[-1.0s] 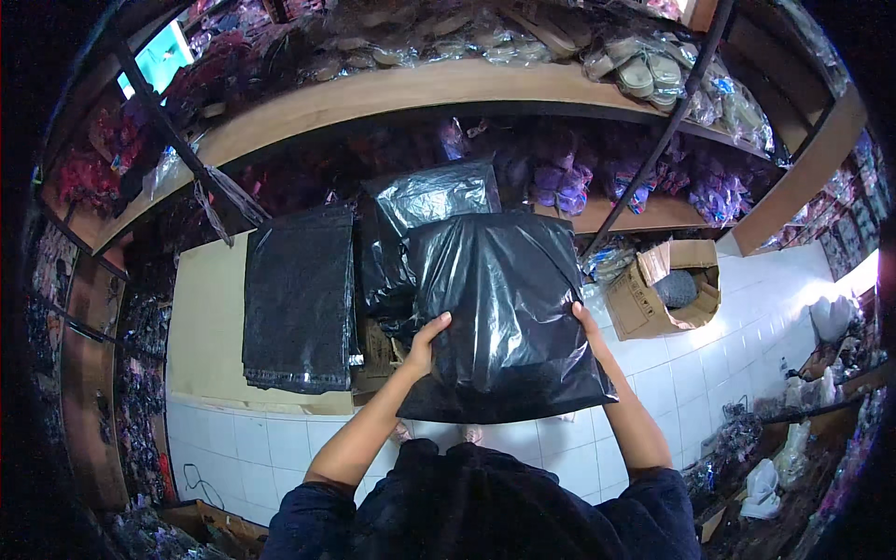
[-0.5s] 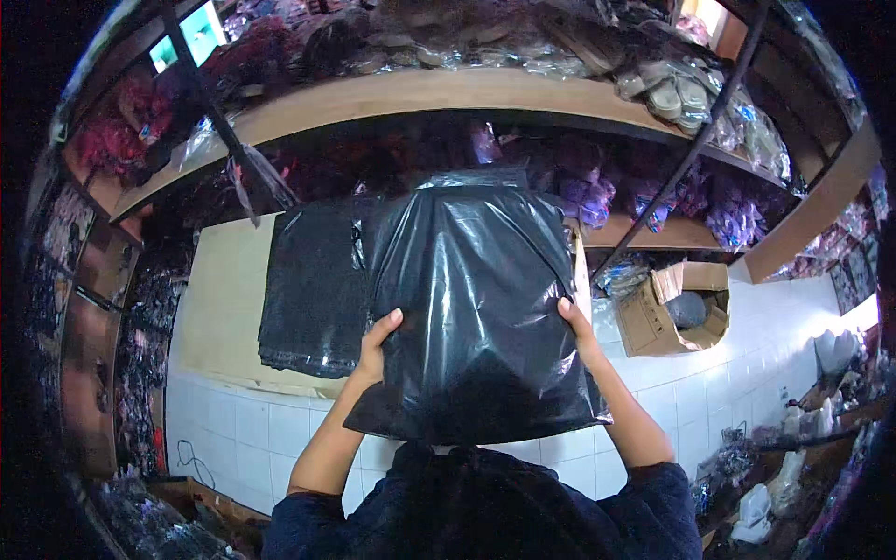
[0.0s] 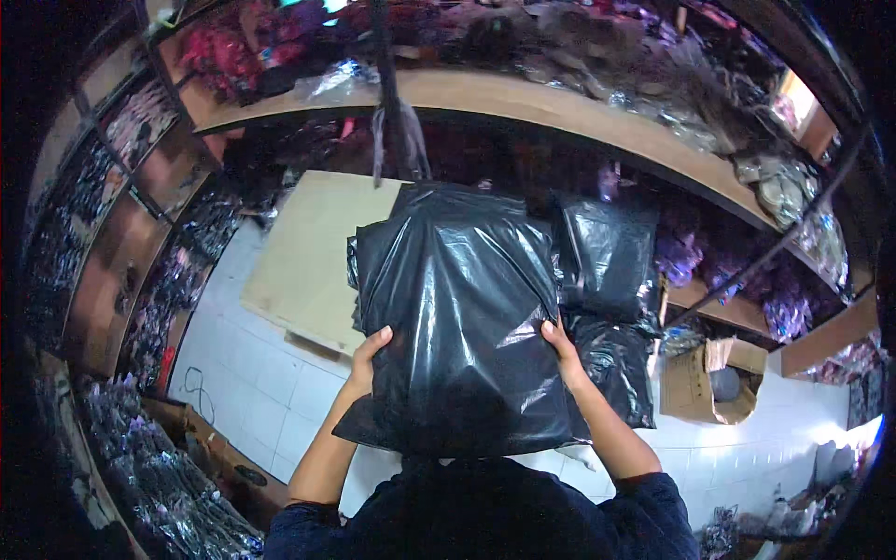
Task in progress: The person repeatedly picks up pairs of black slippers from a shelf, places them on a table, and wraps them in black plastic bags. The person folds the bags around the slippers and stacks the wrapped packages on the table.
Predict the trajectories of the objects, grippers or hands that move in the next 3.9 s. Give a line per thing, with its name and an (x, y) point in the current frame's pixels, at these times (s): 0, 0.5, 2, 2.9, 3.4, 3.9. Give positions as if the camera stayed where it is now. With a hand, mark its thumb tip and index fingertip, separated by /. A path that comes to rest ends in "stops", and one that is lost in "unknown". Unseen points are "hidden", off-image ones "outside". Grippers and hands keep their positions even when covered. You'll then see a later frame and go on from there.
filled black plastic bag: (459, 333) (297, 297) (316, 175) (310, 168) (304, 170) (309, 165)
left hand: (385, 328)/(414, 325) (244, 292)/(268, 296) (288, 163)/(297, 172) (282, 151)/(297, 159) (282, 172)/(293, 170) (288, 166)/(297, 167)
right hand: (540, 325)/(544, 296) (357, 292)/(379, 275) (345, 174)/(371, 170) (329, 154)/(367, 160) (305, 190)/(337, 167) (322, 181)/(352, 163)

